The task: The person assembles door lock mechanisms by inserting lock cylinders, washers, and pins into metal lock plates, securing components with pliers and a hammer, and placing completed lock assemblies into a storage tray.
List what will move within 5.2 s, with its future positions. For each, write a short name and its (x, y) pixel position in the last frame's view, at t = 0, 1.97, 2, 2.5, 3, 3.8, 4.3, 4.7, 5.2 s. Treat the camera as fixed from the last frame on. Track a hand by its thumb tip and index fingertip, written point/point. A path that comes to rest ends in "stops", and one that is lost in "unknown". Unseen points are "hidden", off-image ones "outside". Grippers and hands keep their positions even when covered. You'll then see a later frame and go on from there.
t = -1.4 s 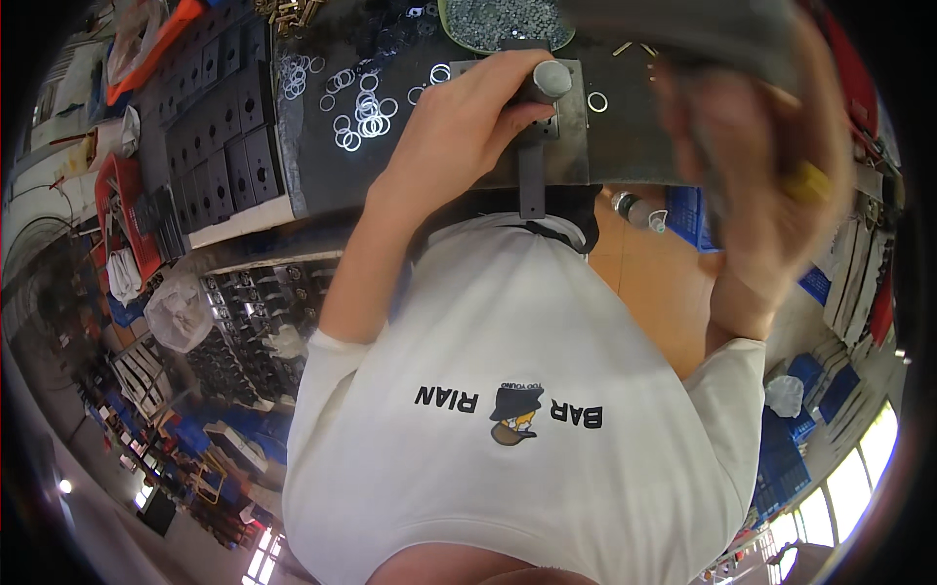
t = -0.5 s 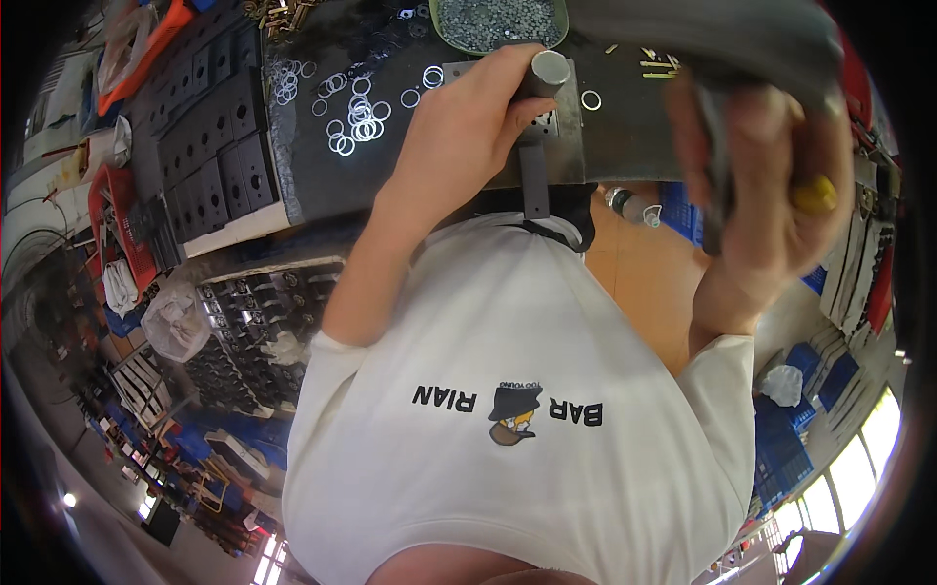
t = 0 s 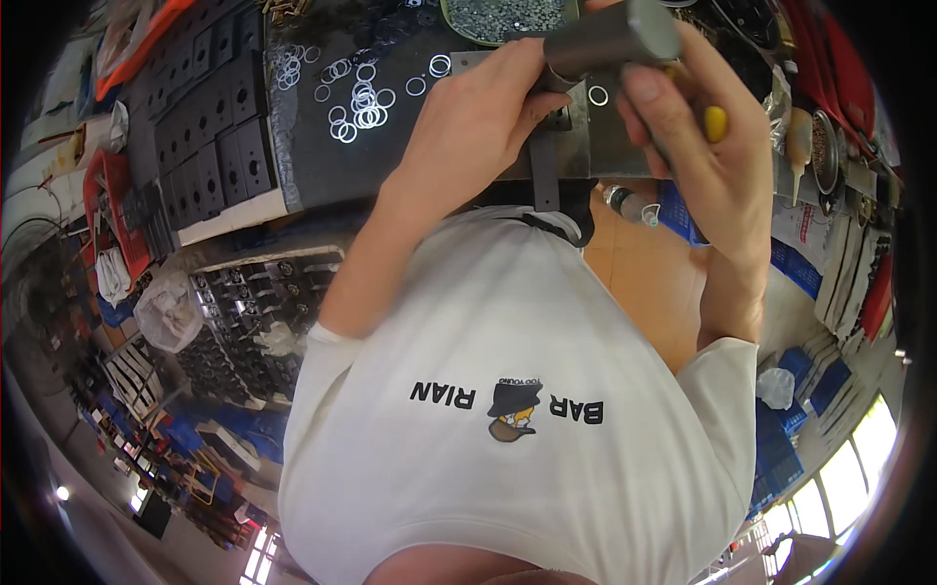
steel hammer: (622, 51) hidden hidden (674, 117) (738, 125) (628, 57) (679, 98) (690, 121) (691, 132)
cylindrical steel punch: (553, 80) (309, 153) (309, 153) (326, 142) (558, 63) (551, 82) (380, 83) (321, 163) (314, 167)
yellow-handled pliers: (713, 123) (585, 69) (598, 77) (696, 155) (823, 199) (715, 125) (736, 141) (724, 166) (750, 125)
black lock plate with lever handle and brass spindle: (548, 129) (538, 106) (537, 105) (545, 115) (545, 115) (545, 115) (545, 115) (545, 115) (554, 119)
left hand: (550, 97)/(548, 51) (554, 114)/(502, 41) (551, 117)/(498, 41) (330, 151)/(321, 123) (554, 86)/(566, 60) (553, 101)/(557, 57) (395, 94)/(365, 49) (330, 158)/(322, 127) (570, 145)/(513, 46)
right hand: (632, 75)/(607, 29) outside/(623, 42) outside/(650, 52) (679, 140)/(681, 95) (772, 121)/(754, 53) (636, 79)/(608, 24) (680, 93)/(670, 49) (704, 130)/(710, 105) (716, 71)/(725, 67)

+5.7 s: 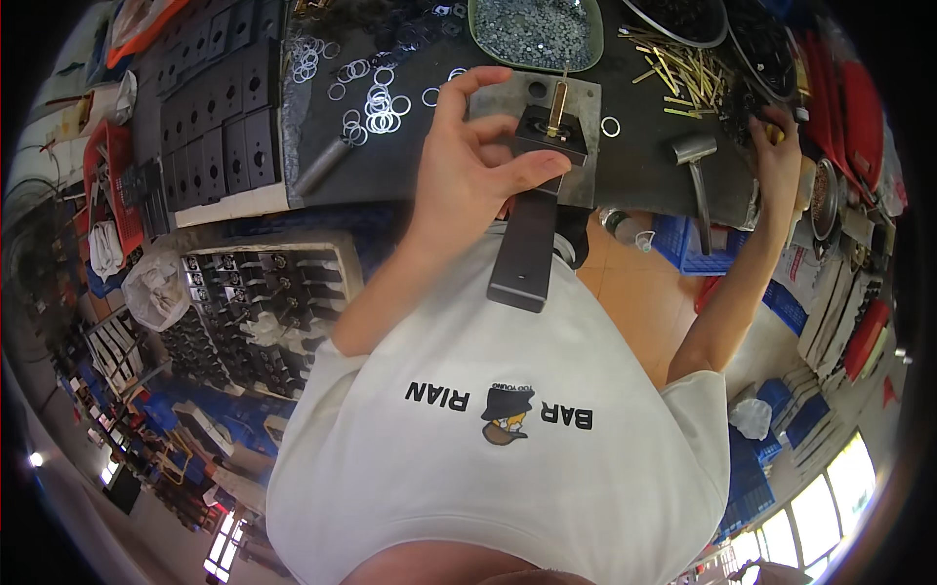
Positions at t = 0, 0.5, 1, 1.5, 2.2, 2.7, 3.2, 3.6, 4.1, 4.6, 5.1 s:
yellow-handled pliers: (776, 136) (786, 137) (772, 126) (654, 187) (684, 167) (676, 162) (671, 157) (650, 130) (596, 91) (566, 79) (599, 76)
black lock plate with lever handle and brass spindle: (545, 164) (537, 154) (550, 137) stops
thin silver retaining ring: hidden hidden hidden hidden (375, 94) (557, 126) (544, 125) stops
left hand: (561, 159)/(499, 79) (556, 151)/(492, 80) (566, 169)/(512, 75) (392, 92)/(385, 82) (374, 94)/(365, 83) (546, 145)/(555, 105) (530, 140)/(538, 111) (529, 142)/(516, 68) (543, 146)/(509, 52) (538, 142)/(512, 58) (541, 138)/(513, 55)
right hand: (757, 115)/(759, 107) (756, 110)/(756, 106) (753, 104)/(755, 94) (629, 164)/(629, 150) (749, 179)/(700, 120) (729, 157)/(676, 112) (728, 145)/(669, 108) (684, 134)/(647, 153) (654, 134)/(576, 107) (624, 86)/(538, 80) (649, 47)/(562, 26)

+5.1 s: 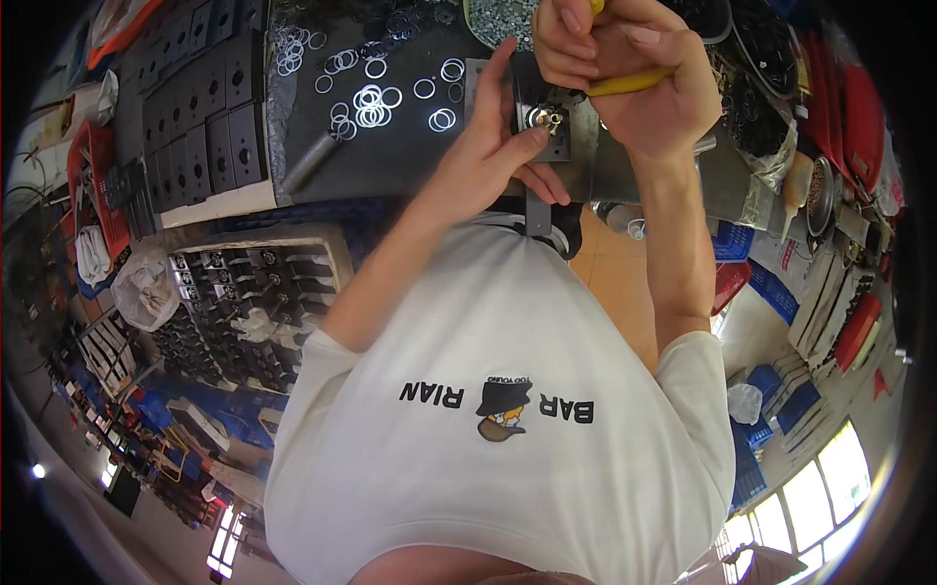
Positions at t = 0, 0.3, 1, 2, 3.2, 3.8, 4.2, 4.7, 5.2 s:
yellow-handled pliers: (608, 76) (655, 82) (599, 61) (655, 103) hidden hidden (624, 333) (643, 343) (641, 249)
black lock plate with lever handle and brass spindle: (543, 132) (542, 130) (544, 131) (545, 124) (537, 132) (623, 234) (636, 231) (653, 248) (560, 178)
left hand: (538, 133)/(509, 45) (539, 134)/(504, 49) (540, 138)/(511, 52) (571, 138)/(497, 45) (553, 166)/(539, 77) (566, 263)/(577, 223) (638, 274)/(653, 187) (606, 285)/(602, 273) (481, 104)/(621, 186)
right hand: (663, 49)/(571, 21) (709, 54)/(608, 57) (706, 42)/(539, 2) (764, 106)/(656, 66) (579, 176)/(545, 210) (617, 270)/(596, 282) (637, 309)/(602, 305) (649, 306)/(626, 304) (592, 237)/(613, 187)

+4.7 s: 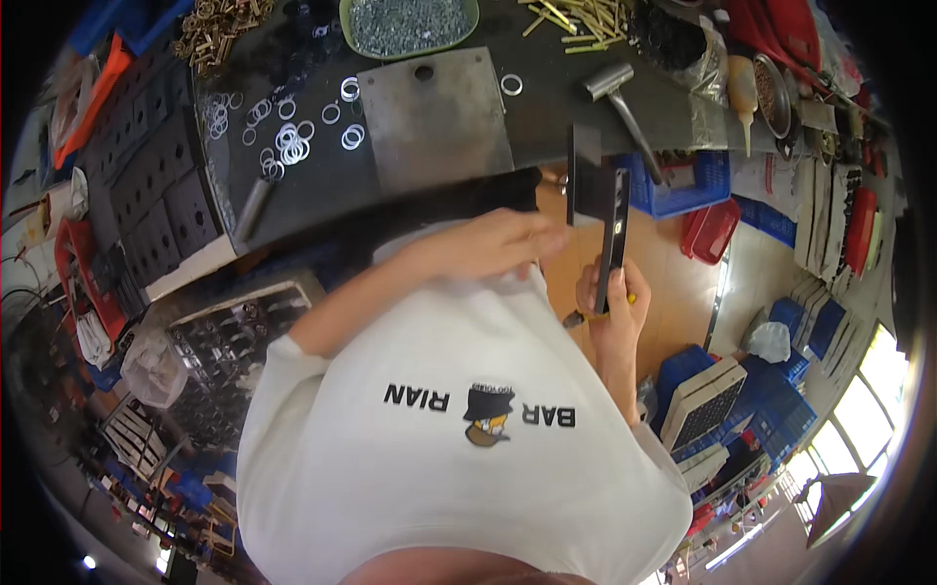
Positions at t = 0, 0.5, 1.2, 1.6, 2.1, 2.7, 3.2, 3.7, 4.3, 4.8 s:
yellow-handled pliers: (622, 300) (578, 198) (537, 195) (514, 193) (471, 162) (580, 112) (503, 111) (486, 109) (462, 113) (518, 103)
black lock plate with lever handle and brass spindle: (600, 197) (454, 147) (423, 109) (399, 126) (316, 156) (487, 110) (484, 115) (480, 117) (473, 124) (495, 111)
left hand: (562, 250)/(561, 241) (340, 104)/(511, 132) (437, 163)/(410, 49) (395, 167)/(363, 71) (314, 218)/(265, 142) (497, 146)/(460, 95) (496, 148)/(459, 98) (497, 148)/(460, 99) (503, 142)/(451, 121) (497, 144)/(460, 98)
right hand: (615, 259)/(593, 265) (524, 202)/(528, 145) (475, 173)/(467, 201) (471, 222)/(476, 192) (436, 200)/(446, 169) (689, 93)/(613, 21) (633, 95)/(529, 21) (583, 96)/(490, 27) (471, 49)/(443, 92) (620, 60)/(532, 8)

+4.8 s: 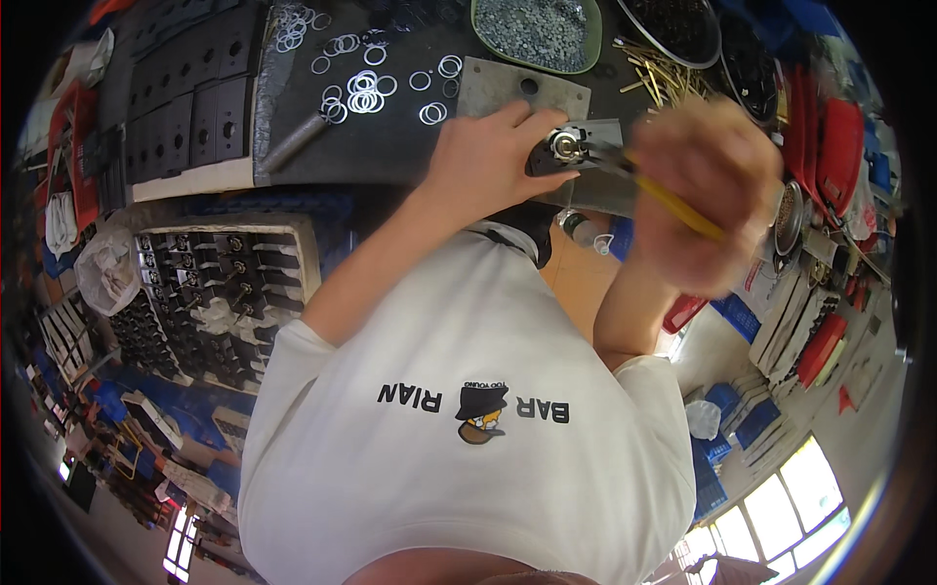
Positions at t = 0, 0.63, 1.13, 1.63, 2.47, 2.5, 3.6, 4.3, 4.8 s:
yellow-handled pliers: (656, 187) (601, 170) (550, 193) (638, 158) (623, 148) (619, 147) hidden hidden (635, 139)
black lock plate with lever handle and brass spindle: (571, 148) (526, 96) (479, 98) (189, 315) (266, 318) (265, 317) hidden hidden hidden
dark metal lever handle: hidden hidden hidden hidden hidden hidden (494, 138) (531, 152) (531, 152)
left hand: (560, 176)/(546, 122) (446, 74)/(509, 124) (431, 64)/(471, 54) (193, 294)/(195, 302) (284, 312)/(265, 335) (286, 313)/(266, 336) (451, 167)/(451, 119) (397, 19)/(394, 3) (399, 24)/(392, 15)
right hand: (740, 199)/(708, 129) (566, 157)/(575, 106) (496, 197)/(522, 180) (672, 112)/(633, 113) (666, 96)/(614, 99) (665, 96)/(614, 98) (728, 69)/(737, 75) (728, 56)/(737, 63) (604, 127)/(617, 102)

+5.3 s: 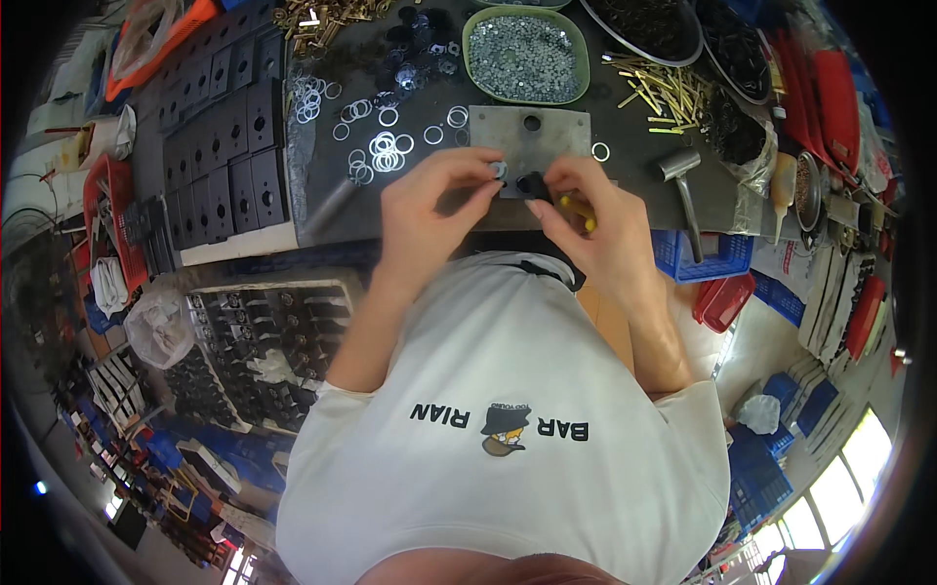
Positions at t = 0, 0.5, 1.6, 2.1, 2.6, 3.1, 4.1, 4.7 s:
yellow-handled pliers: (580, 214) hidden (586, 176) (561, 196) (568, 145) (572, 99) (577, 239) (662, 106)
dark metal lever handle: (530, 189) (530, 189) (530, 189) (530, 189) (530, 189) (530, 189) (530, 189) (551, 191)
square metal washer: (498, 170) (504, 179) (524, 187) hidden hidden hidden hidden hidden
small round silver washer: hidden hidden (549, 163) (525, 189) (523, 188) (523, 188) (523, 188) (533, 151)
left hand: (489, 186)/(486, 166) (493, 192)/(493, 173) (519, 204)/(521, 155) (486, 197)/(512, 148) (495, 85)/(497, 74) (504, 93)/(500, 78) (507, 212)/(515, 179) (524, 183)/(536, 138)
right hand: (544, 205)/(551, 188) (531, 188)/(530, 159) (547, 175)/(555, 156) (526, 199)/(530, 172) (540, 83)/(542, 77) (560, 102)/(555, 84) (541, 225)/(537, 187) (629, 96)/(630, 77)

